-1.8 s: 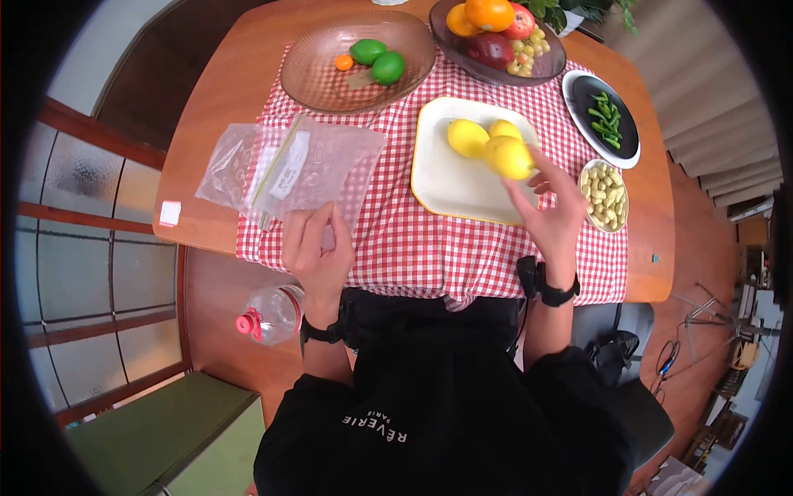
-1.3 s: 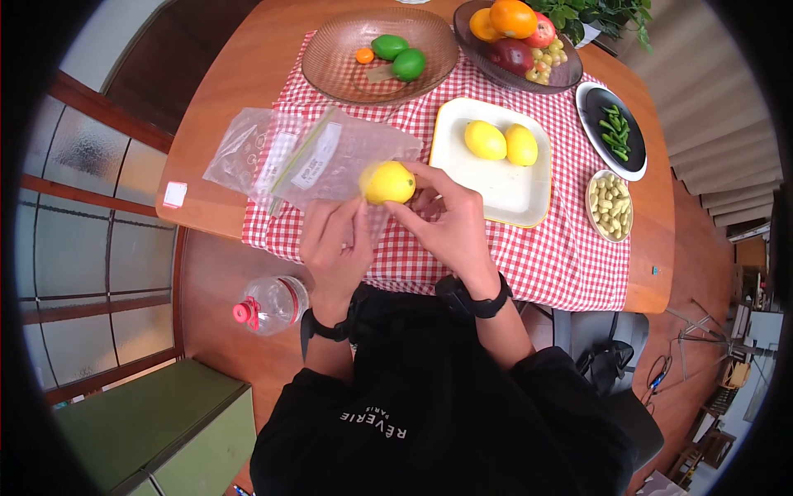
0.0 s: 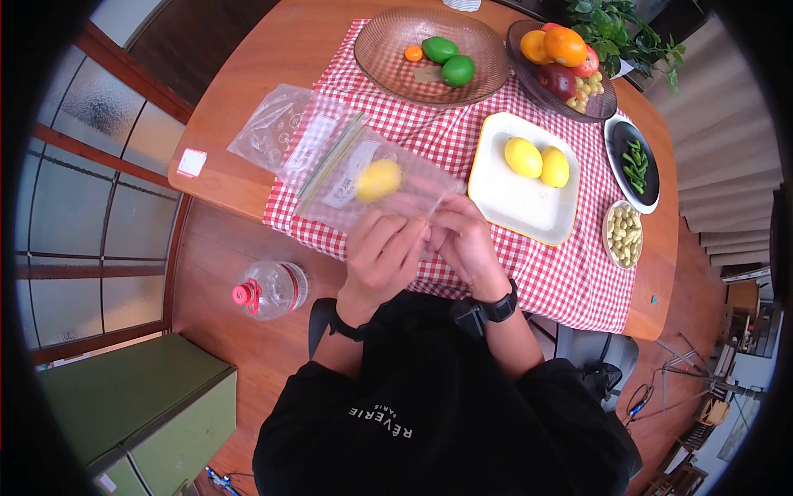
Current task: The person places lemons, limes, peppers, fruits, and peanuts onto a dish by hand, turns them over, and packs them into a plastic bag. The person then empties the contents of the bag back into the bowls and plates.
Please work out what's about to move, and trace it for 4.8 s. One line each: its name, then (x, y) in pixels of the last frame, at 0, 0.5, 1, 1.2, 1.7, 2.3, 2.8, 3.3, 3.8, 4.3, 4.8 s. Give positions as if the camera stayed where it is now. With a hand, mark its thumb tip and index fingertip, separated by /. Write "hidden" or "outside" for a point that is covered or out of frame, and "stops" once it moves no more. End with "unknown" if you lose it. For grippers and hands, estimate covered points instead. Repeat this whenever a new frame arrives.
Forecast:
yellow lemon: (378, 180) (373, 174) (365, 158) stops
yellow lemon: (554, 167) (554, 167) (554, 167) (554, 167) (554, 167) (563, 192) (540, 202) (530, 201) (530, 194) (528, 198) (530, 201)
clear plastic zip bag: (375, 186) (378, 188) (381, 184) (377, 180) (398, 190) (425, 194) stops
left hand: (414, 228)/(419, 216) (411, 232)/(417, 225) (414, 234)/(418, 227) (408, 224)/(410, 216) (433, 223)/(440, 214) (504, 230)/(515, 220) (522, 219)/(536, 185) (526, 213)/(533, 182) (523, 205)/(531, 177) (518, 213)/(532, 183) (529, 219)/(545, 187)
right hand: (429, 215)/(409, 180) (417, 217)/(399, 174) (407, 185)/(394, 159) (412, 223)/(394, 176) (592, 189)/(594, 165) (568, 209)/(573, 176) (554, 217)/(552, 188) (543, 223)/(542, 188) (543, 210)/(547, 181) (542, 213)/(544, 185) (540, 219)/(543, 198)

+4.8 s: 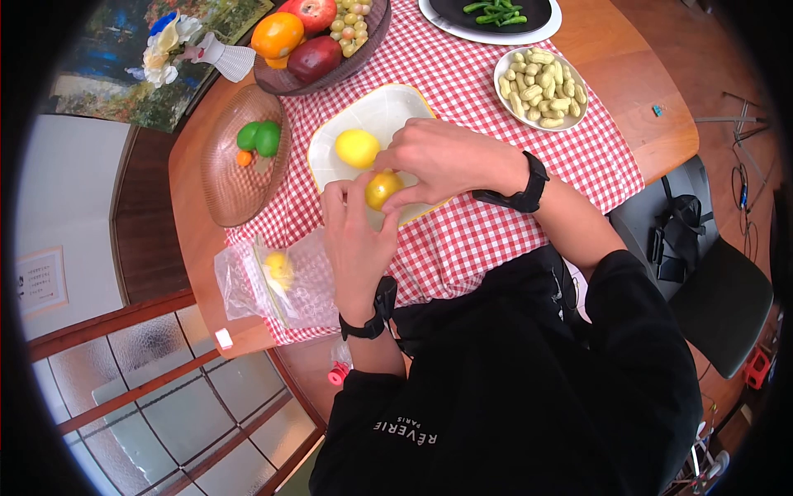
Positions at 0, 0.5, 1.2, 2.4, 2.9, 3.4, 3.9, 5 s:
yellow lemon: (383, 190) (389, 190) (385, 191) (390, 193) (377, 185) (365, 156) (383, 119) (417, 97)
left hand: (395, 208)/(370, 173) (398, 210)/(373, 175) (388, 222)/(366, 189) (391, 215)/(364, 184) (381, 209)/(353, 182) (354, 217)/(324, 195) (321, 256)/(314, 248) (322, 275)/(314, 269)
right hand: (398, 202)/(388, 176) (408, 194)/(392, 172) (410, 198)/(385, 173) (413, 199)/(393, 174) (394, 197)/(371, 157) (385, 180)/(351, 132) (393, 137)/(376, 93) (418, 108)/(416, 76)

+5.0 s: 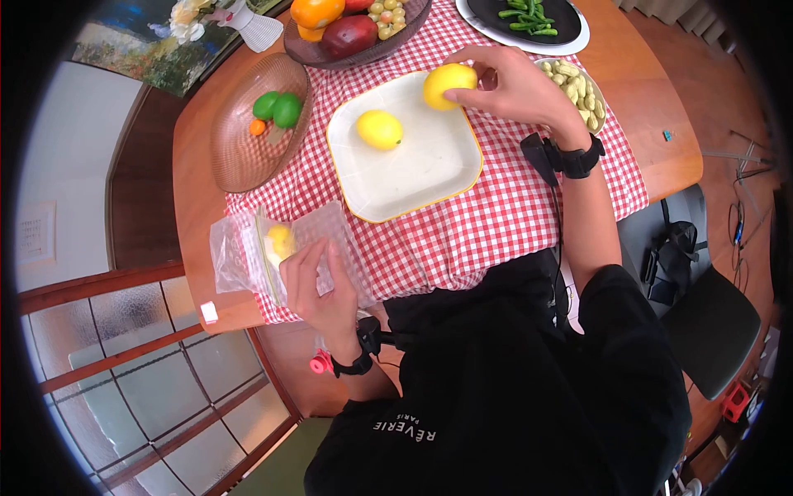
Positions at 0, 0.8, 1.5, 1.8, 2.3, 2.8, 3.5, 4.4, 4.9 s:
yellow lemon: (450, 87) (335, 261) (285, 282) (289, 277) stops
yellow lemon: (379, 129) (379, 129) (379, 129) (379, 129) (379, 129) (384, 128) (424, 148) (415, 145) (417, 141)
clear plastic zip bag: (312, 257) (301, 253) (297, 261) (295, 256) (306, 250) (305, 256) stops
left hand: (330, 249)/(323, 242) (312, 286)/(305, 289) (324, 298)/(315, 302) (318, 300)/(310, 303) (333, 286)/(321, 289) (369, 276)/(360, 279) (417, 180)/(413, 136) (413, 162)/(404, 130) (412, 164)/(405, 123)
right hand: (451, 96)/(451, 66) (346, 282)/(330, 243) (307, 289)/(293, 277) (309, 280)/(297, 272) (398, 145)/(392, 121) (397, 141)/(386, 112) (448, 142)/(425, 125) (431, 146)/(418, 122) (433, 152)/(419, 119)

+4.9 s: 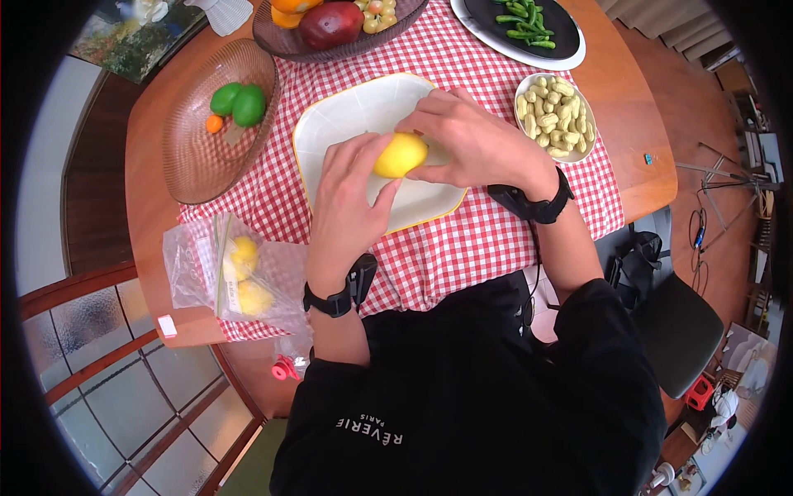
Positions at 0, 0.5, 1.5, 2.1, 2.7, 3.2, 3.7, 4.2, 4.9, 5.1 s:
yellow lemon: (399, 155) (392, 162) (401, 154) (433, 98) (422, 114) (409, 125) (338, 303) (257, 284) (248, 292) (248, 292)
left hand: (392, 182)/(389, 136) (397, 182)/(390, 136) (399, 180)/(386, 132) (396, 173)/(379, 122) (403, 223)/(389, 188) (386, 280)/(383, 266) (302, 327)/(291, 327) (287, 331)/(282, 333) (296, 332)/(290, 334) (288, 334)/(282, 338)
right hand: (417, 170)/(405, 132) (403, 181)/(401, 131) (418, 173)/(403, 131) (425, 119)/(425, 78) (423, 131)/(418, 86) (421, 143)/(410, 93) (372, 300)/(360, 248) (294, 289)/(290, 269) (309, 316)/(278, 302) (318, 324)/(287, 313)

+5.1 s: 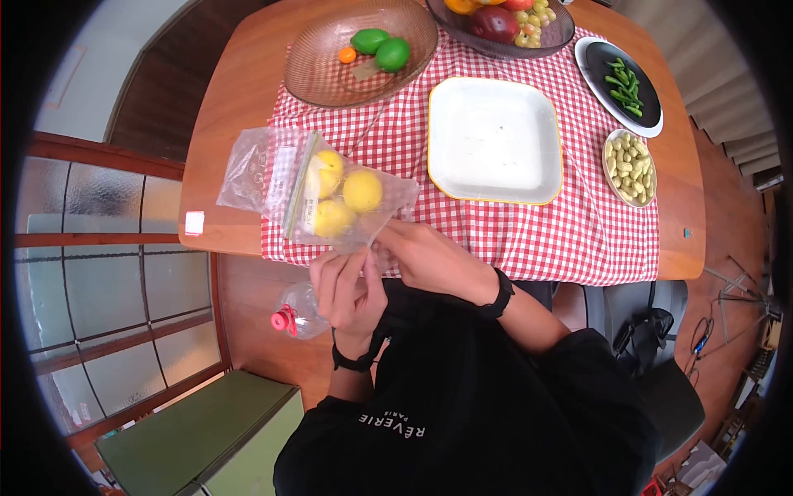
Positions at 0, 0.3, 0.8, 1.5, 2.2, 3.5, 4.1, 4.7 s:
clear plastic zip bag: (348, 198) (349, 199) (350, 191) (348, 191) (353, 192) (373, 191) stops
green lime: (393, 53) (393, 53) (393, 53) (393, 53) (393, 53) (393, 54) (385, 54) (390, 33)
green lime: (370, 41) (370, 41) (370, 41) (370, 41) (370, 41) (369, 43) (361, 47) (360, 13)
left hand: (365, 253)/(363, 250) (364, 256)/(364, 253) (360, 253)/(357, 247) (366, 251)/(365, 245) (354, 251)/(352, 244) (389, 65)/(384, 41) (375, 72)/(379, 40) (387, 54)/(386, 14)
right hand: (394, 258)/(370, 234) (370, 257)/(351, 238) (390, 260)/(354, 238) (385, 248)/(363, 218) (436, 258)/(412, 236) (590, 110)/(589, 82) stops

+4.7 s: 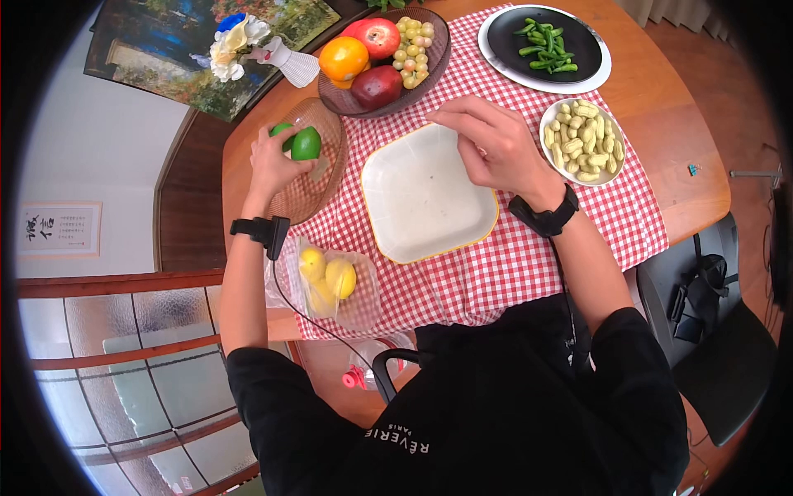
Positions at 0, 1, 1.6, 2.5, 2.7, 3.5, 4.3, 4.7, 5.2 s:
clear plastic zip bag: (336, 285) (336, 285) (336, 285) (336, 285) (336, 285) (336, 285) (325, 261) (319, 259) (319, 259)
green lime: (306, 145) (294, 152) (408, 190) (432, 207) (430, 206) (423, 202) (430, 193) (430, 194) (419, 206)
green lime: (283, 134) (272, 147) (390, 159) (408, 172) stops
left hand: (314, 162)/(296, 128) (304, 169)/(283, 144) (400, 213)/(407, 168) (411, 240)/(410, 230) (408, 212)/(408, 203) (364, 334)/(353, 328) (345, 281)/(294, 253) (418, 202)/(415, 165) (422, 224)/(411, 187)
right hand: (465, 133)/(436, 117) (462, 136)/(435, 123) (458, 140)/(434, 129) (447, 200)/(453, 181) (441, 213)/(456, 194) (444, 211)/(428, 182) (449, 204)/(436, 174) (442, 212)/(442, 181) (428, 224)/(423, 190)

